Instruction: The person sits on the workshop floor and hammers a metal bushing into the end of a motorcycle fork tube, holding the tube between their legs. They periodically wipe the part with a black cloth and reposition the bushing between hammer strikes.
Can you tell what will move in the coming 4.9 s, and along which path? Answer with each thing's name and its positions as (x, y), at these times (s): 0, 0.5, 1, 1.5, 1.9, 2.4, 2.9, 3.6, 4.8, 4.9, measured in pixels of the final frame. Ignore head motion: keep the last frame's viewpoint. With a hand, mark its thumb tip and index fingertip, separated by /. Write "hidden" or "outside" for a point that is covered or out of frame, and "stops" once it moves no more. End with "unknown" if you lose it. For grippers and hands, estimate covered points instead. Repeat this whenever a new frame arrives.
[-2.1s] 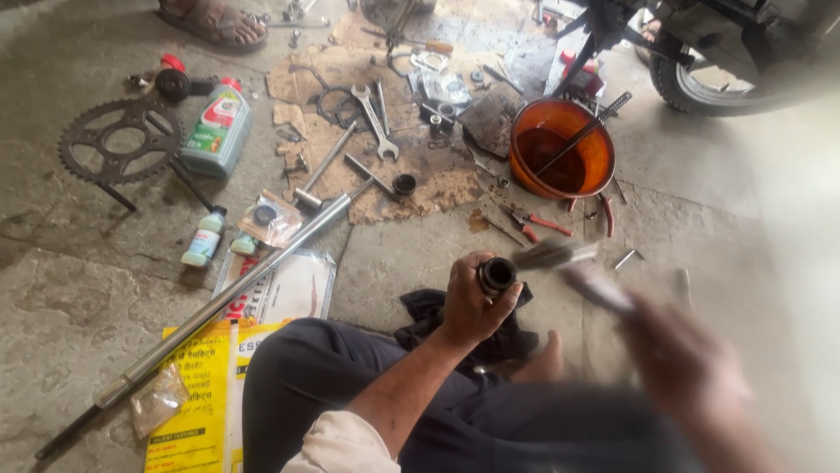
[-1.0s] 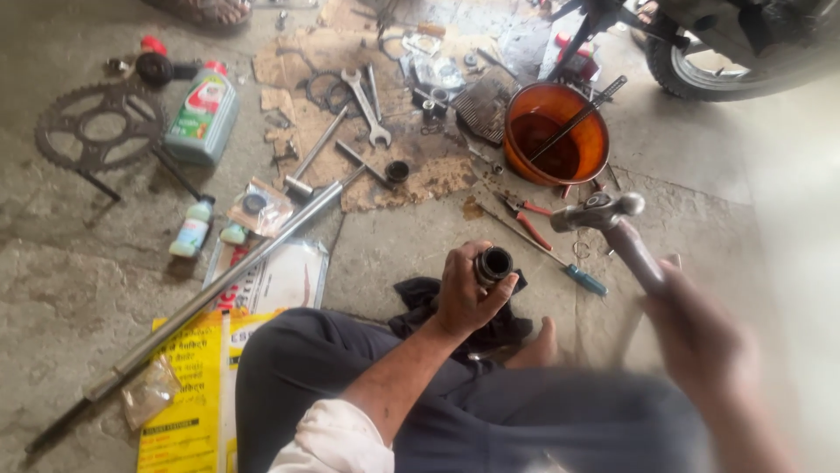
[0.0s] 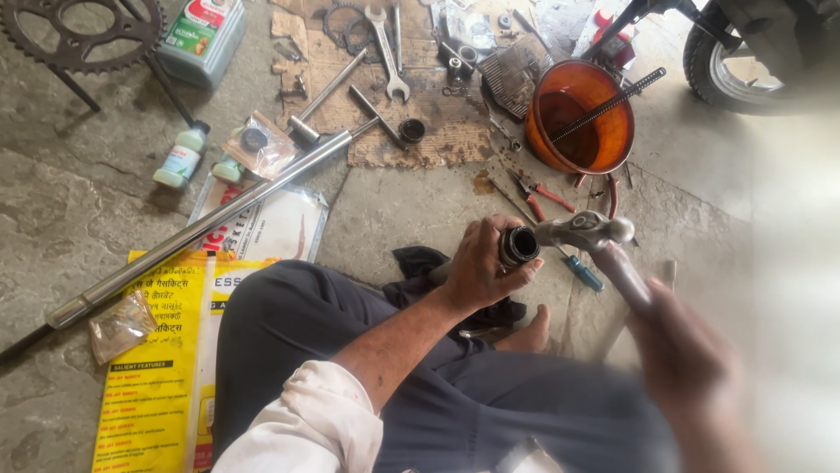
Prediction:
ball-peen hammer with wooden handle: (617, 267) (597, 275) (567, 283) (645, 264) (648, 264) (630, 261) (576, 277) (711, 266) (628, 280) (649, 280)
left hand: (536, 261)/(515, 230) (537, 263)/(515, 228) (538, 264)/(513, 223) (536, 259)/(517, 228) (537, 258)/(515, 228) (536, 262)/(516, 230) (535, 262)/(513, 226) (534, 262)/(513, 226) (520, 247)/(521, 230) (519, 249)/(520, 232)
right hand: (634, 314)/(650, 286) (627, 317)/(632, 297) (601, 326)/(608, 291) (654, 312)/(670, 287) (655, 317)/(675, 297) (640, 320)/(663, 285) (607, 328)/(614, 294) (646, 323)/(663, 294) (642, 334)/(663, 298) (661, 328)/(686, 299)

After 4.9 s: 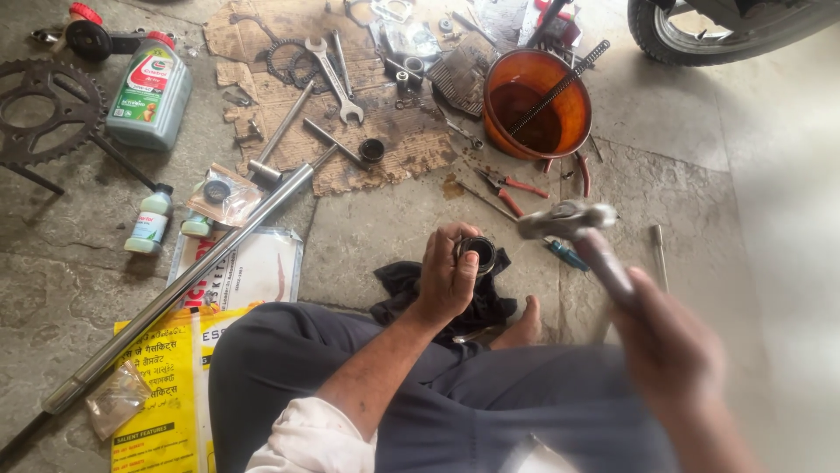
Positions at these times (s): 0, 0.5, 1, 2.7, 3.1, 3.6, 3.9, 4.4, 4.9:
ball-peen hammer with wooden handle: (600, 260) (645, 247) (579, 269) (568, 280) (591, 270) (592, 256) (636, 253) (600, 269) (569, 282)
metal outer fork tube: (475, 264) (474, 266) (478, 263) (397, 252) (492, 264) (486, 266) stops
black seal ring: (478, 254) (475, 254) (479, 252) (400, 244) (494, 255) (491, 257) stops
left hand: (472, 251)/(472, 234) (470, 255)/(472, 234) (475, 253)/(483, 229) (401, 251)/(396, 225) (506, 266)/(490, 256) (501, 271)/(481, 252) (500, 271)/(481, 251) (493, 273)/(484, 252) (488, 271)/(480, 250)
right hand: (619, 306)/(635, 274) (649, 298)/(663, 261) (600, 324)/(613, 286) (584, 336)/(594, 293) (616, 329)/(623, 288) (615, 303)/(631, 270) (637, 302)/(646, 275) (619, 319)/(634, 283) (595, 325)/(602, 286)

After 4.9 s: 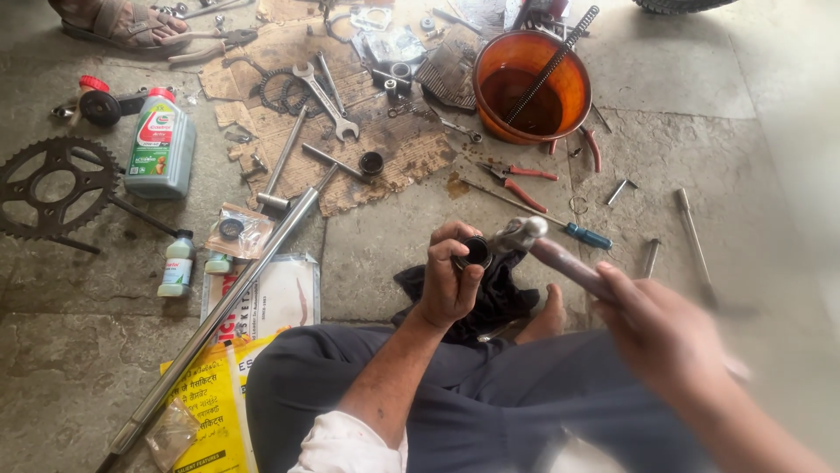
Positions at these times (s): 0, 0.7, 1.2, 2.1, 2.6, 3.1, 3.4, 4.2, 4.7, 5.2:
ball-peen hammer with wooden handle: (567, 265) (643, 226) (670, 226) (639, 223) (622, 244) (560, 268) (625, 230) (627, 236) (668, 187) (568, 215)
left hand: (478, 268)/(468, 247) (477, 265)/(463, 248) (477, 264)/(465, 247) (478, 263)/(474, 243) (479, 264)/(469, 244) (475, 261)/(462, 239) (479, 262)/(469, 235) (495, 279)/(464, 222) (508, 279)/(473, 229) (491, 270)/(471, 232)
right hand: (602, 307)/(602, 265) (646, 281)/(648, 247) (672, 262)/(681, 234) (661, 272)/(672, 235) (644, 280)/(653, 250) (607, 297)/(596, 263) (644, 281)/(654, 238) (640, 297)/(651, 256) (670, 290)/(673, 259) (603, 292)/(609, 278)

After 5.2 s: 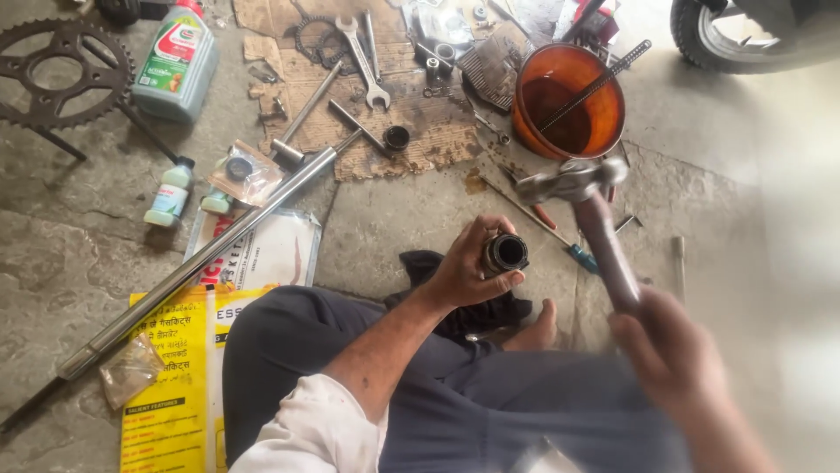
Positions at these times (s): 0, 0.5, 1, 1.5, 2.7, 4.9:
ball-peen hammer with wooden handle: (601, 240) (538, 236) (532, 232) (662, 208) (555, 209) (625, 307)
left hand: (523, 275)/(510, 233) (518, 276)/(514, 236) (523, 282)/(523, 243) stops
right hand: (619, 322)/(624, 310) (581, 281)/(588, 241) (588, 278)/(594, 261) (613, 278)/(615, 278) (585, 276)/(594, 263) (621, 290)/(620, 297)

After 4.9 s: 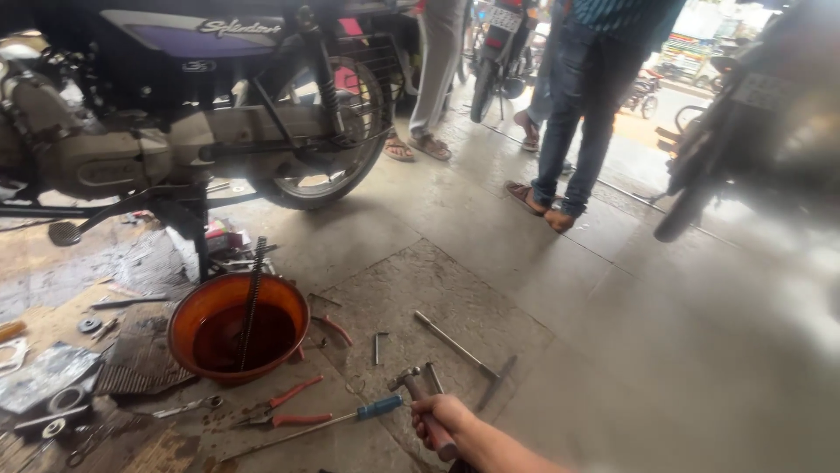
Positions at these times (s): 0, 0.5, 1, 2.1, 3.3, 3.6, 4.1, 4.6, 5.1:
ball-peen hammer with wooden handle: (428, 414) (428, 405) (417, 379) hidden (246, 454) (239, 452) (233, 453) (271, 416) outside
right hand: (413, 406)/(418, 412) (414, 398)/(418, 406) (421, 390)/(417, 397) outside/(368, 438) outside outside outside outside/(293, 457) outside

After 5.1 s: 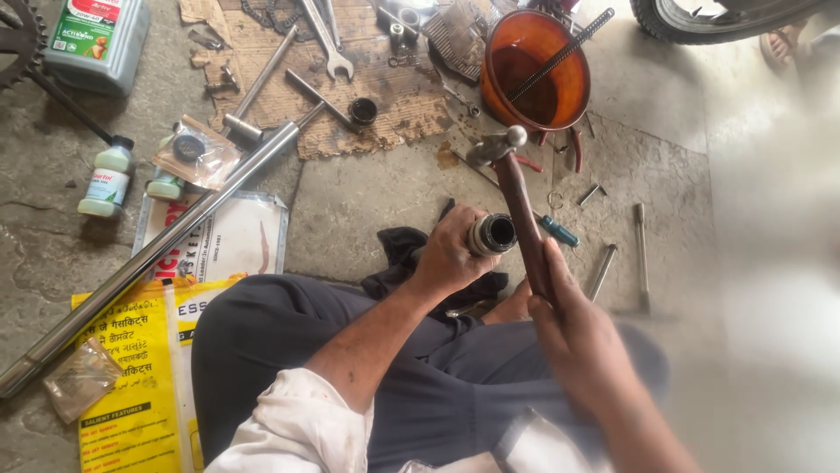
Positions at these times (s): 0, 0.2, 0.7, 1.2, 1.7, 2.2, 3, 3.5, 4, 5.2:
ball-peen hammer with wooden handle: (521, 217) (511, 214) (497, 217) (483, 221) (552, 217) (538, 284) (536, 304) (533, 327) stops
metal outer fork tube: (482, 236) (480, 237) (483, 235) (479, 237) (481, 233) (469, 232) (490, 246) (495, 236) (495, 242) (500, 242)
black seal ring: (499, 233) (495, 233) (502, 230) (458, 235) (415, 241) (373, 246) hidden hidden (541, 230) (548, 228)
left hand: (502, 250)/(487, 227) (502, 249)/(486, 227) (502, 247)/(487, 223) (510, 254)/(485, 221) (497, 243)/(482, 210) (487, 262)/(479, 224) (502, 261)/(493, 219) (508, 252)/(499, 213) (517, 259)/(504, 222) (518, 259)/(509, 222)
right hand: (535, 304)/(558, 240) (525, 296)/(544, 233) (570, 300)/(576, 281) (517, 298)/(532, 231) (511, 280)/(532, 262) (531, 287)/(524, 295) (347, 279)/(330, 254) (479, 349)/(457, 319) (522, 262)/(542, 203) (536, 256)/(561, 202)

